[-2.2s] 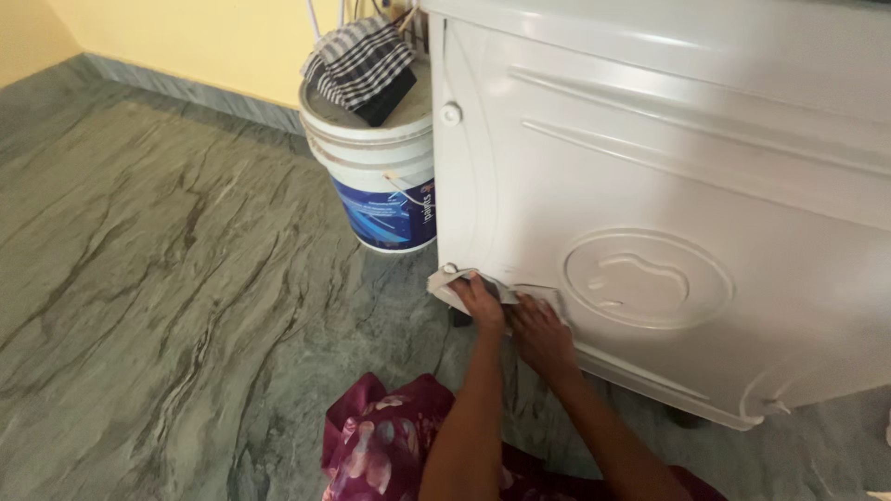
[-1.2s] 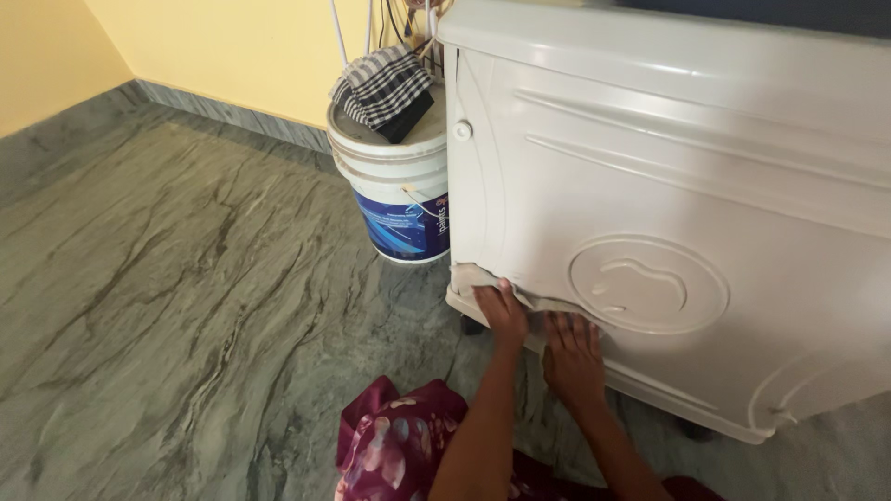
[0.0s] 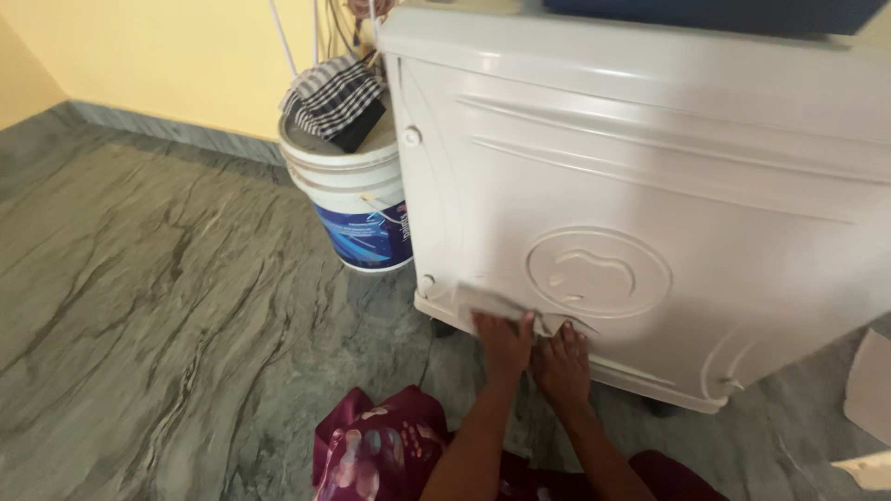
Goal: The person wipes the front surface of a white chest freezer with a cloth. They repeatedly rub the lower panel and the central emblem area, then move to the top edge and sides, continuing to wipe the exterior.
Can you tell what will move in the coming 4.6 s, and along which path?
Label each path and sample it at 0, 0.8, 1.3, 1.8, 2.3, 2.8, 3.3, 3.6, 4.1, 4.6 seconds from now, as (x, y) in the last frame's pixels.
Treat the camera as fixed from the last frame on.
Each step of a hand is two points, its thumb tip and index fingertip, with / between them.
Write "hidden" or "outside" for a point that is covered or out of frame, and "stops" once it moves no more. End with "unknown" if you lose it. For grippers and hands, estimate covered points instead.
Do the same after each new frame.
light grey wiping cloth: (526, 315) (644, 359) (726, 350) (772, 292) (655, 343) (608, 225) (537, 275) (594, 287) (601, 288) (593, 249)
left hand: (533, 317)/(498, 299) (673, 368)/(628, 361) (746, 375)/(701, 330) (755, 346)/(689, 279) (650, 361)/(635, 341) (561, 240)/(527, 221) (514, 274)/(476, 268) (599, 291)/(551, 268) (632, 322)/(614, 295) (598, 281)/(595, 259)
right hand: (536, 348)/(545, 334) (632, 358)/(677, 359) (693, 345)/(763, 342) (769, 303)/(853, 297) (624, 358)/(641, 348) (591, 254)/(630, 226) (545, 309)/(551, 289) (579, 322)/(606, 295) (592, 327)/(609, 306) (605, 296)/(620, 277)

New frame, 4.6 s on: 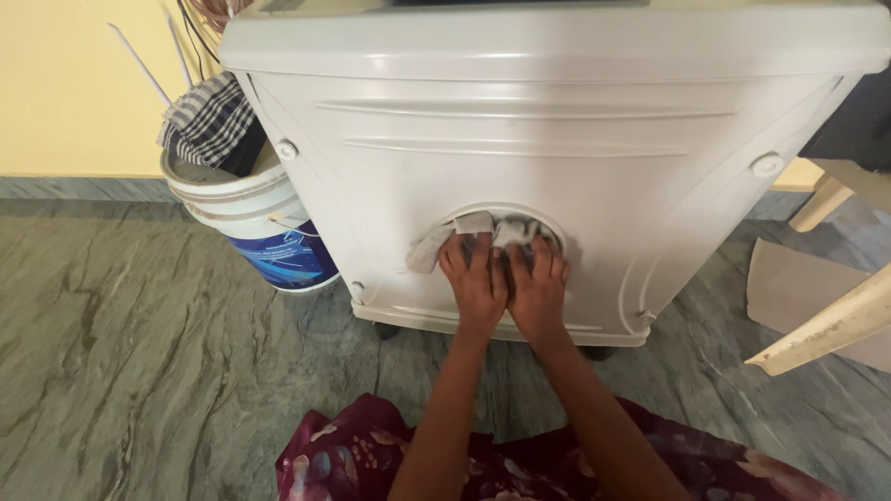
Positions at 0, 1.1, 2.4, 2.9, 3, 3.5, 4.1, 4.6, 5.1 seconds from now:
light grey wiping cloth: (484, 228) (490, 253) (497, 245) (493, 273) (496, 252) (480, 278) (478, 278) (464, 248) (493, 237)
left hand: (494, 258)/(487, 238) (499, 279)/(484, 257) (497, 277)/(495, 252) (493, 280)/(487, 268) (492, 267)/(487, 250) (488, 287)/(478, 279) (499, 295)/(488, 278) (480, 269)/(464, 248) (498, 266)/(495, 242)
right hand: (507, 270)/(515, 249) (505, 276)/(512, 262) (521, 265)/(524, 259) (508, 278)/(511, 280) (519, 263)/(520, 260) (497, 285)/(494, 277) (496, 296)/(487, 279) (482, 288)/(478, 264) (515, 273)/(519, 250)

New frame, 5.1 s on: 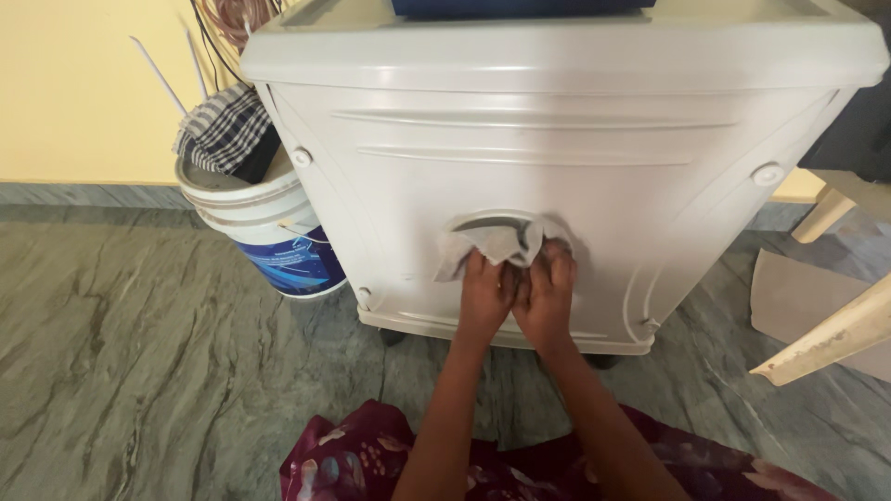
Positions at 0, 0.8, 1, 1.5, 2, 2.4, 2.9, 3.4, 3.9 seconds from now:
light grey wiping cloth: (501, 242) (511, 265) (500, 238) (490, 265) (469, 242) (576, 224) (520, 221) (470, 252) (514, 232)
left hand: (505, 271)/(503, 247) (516, 281)/(511, 256) (500, 268)/(489, 238) (489, 275)/(469, 252) (464, 261)/(442, 236) (589, 262)/(591, 247) (499, 236)/(492, 210) (463, 265)/(443, 260) (517, 271)/(502, 238)
right hand: (522, 278)/(526, 255) (534, 285)/(540, 265) (531, 274)/(534, 240) (504, 275)/(534, 246) (481, 261)/(492, 221) (561, 265)/(572, 257) (553, 241)/(556, 227) (429, 269)/(427, 253) (551, 267)/(563, 261)

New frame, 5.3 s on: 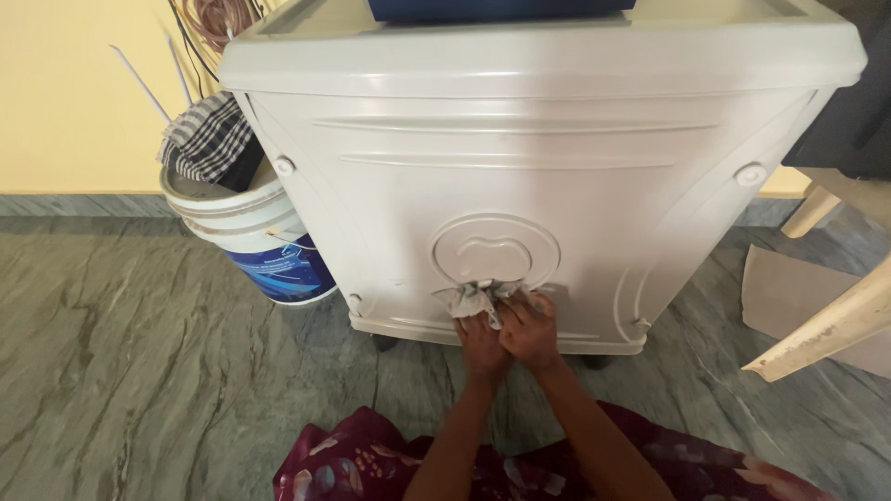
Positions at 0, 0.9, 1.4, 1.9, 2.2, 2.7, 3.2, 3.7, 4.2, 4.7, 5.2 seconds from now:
light grey wiping cloth: (482, 298) (499, 284) (480, 225) (423, 203) (569, 225) (707, 218) (487, 201) (406, 207) (610, 153) (661, 92) (353, 95)
left hand: (516, 325)/(492, 297) (503, 308)/(471, 289) (474, 271)/(449, 245) (418, 251)/(398, 228) (486, 246)/(480, 237) (694, 244)/(666, 236) (480, 219)/(474, 210) (372, 222)/(371, 215) (517, 150)/(519, 111) (590, 24)/outside (250, 22)/(245, 11)
right hand: (506, 316)/(501, 304) (509, 297)/(522, 272) (476, 242)/(495, 204) (434, 178)/(407, 149) (586, 188)/(583, 147) (680, 172)/(727, 117) (463, 175)/(468, 111) (426, 180)/(404, 134) (689, 163)/(680, 140) (703, 109)/(767, 8) (385, 103)/(413, 17)

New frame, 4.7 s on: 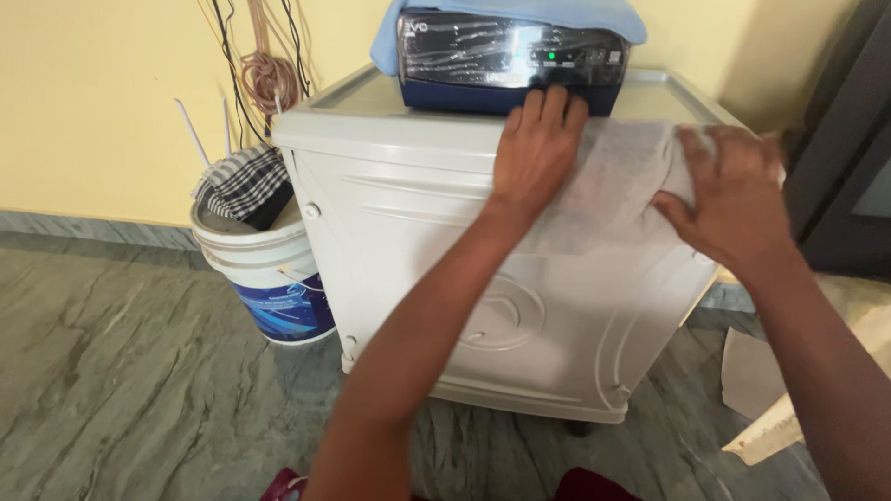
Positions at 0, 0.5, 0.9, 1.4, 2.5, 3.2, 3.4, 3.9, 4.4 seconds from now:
light grey wiping cloth: (620, 184) (384, 163) (385, 164) (650, 166) (376, 145) (600, 173) (665, 187) (518, 158) (334, 146)
left hand: (565, 132)/(575, 111) (313, 104)/(311, 96) (367, 147)/(360, 112) (634, 189)/(607, 123) (361, 161)/(329, 100) (580, 181)/(552, 116) (661, 191)/(636, 141) (504, 162)/(472, 120) (333, 173)/(301, 122)
right hand: (652, 199)/(695, 132) (408, 171)/(437, 113) (390, 174)/(406, 115) (661, 197)/(704, 135) (390, 172)/(411, 106) (632, 169)/(655, 143) (697, 167)/(703, 158) (560, 147)/(587, 133) (334, 183)/(319, 129)

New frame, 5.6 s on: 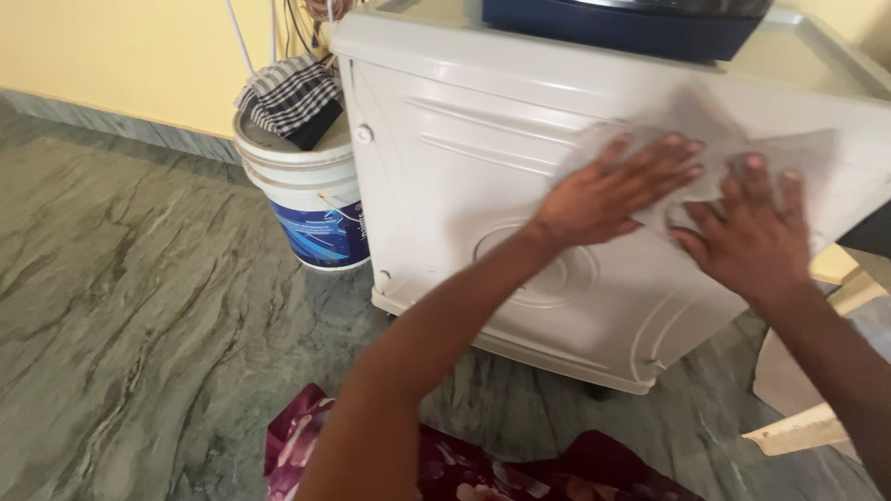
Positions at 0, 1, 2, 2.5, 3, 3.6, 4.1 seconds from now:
light grey wiping cloth: (696, 164) (389, 262) (516, 354) (668, 345) (785, 271) (624, 348) (617, 370)
left hand: (641, 230)/(694, 175) (383, 286)/(366, 251) (473, 370)/(494, 353) (608, 353)/(644, 321) (759, 291)/(806, 265) (589, 369)/(597, 344) (588, 396)/(608, 374)
right hand: (679, 238)/(697, 204) (398, 294)/(386, 268) (556, 379)/(525, 364) (682, 365)/(678, 334) (762, 281)/(817, 279) (627, 352)/(663, 351) (624, 376)/(653, 372)

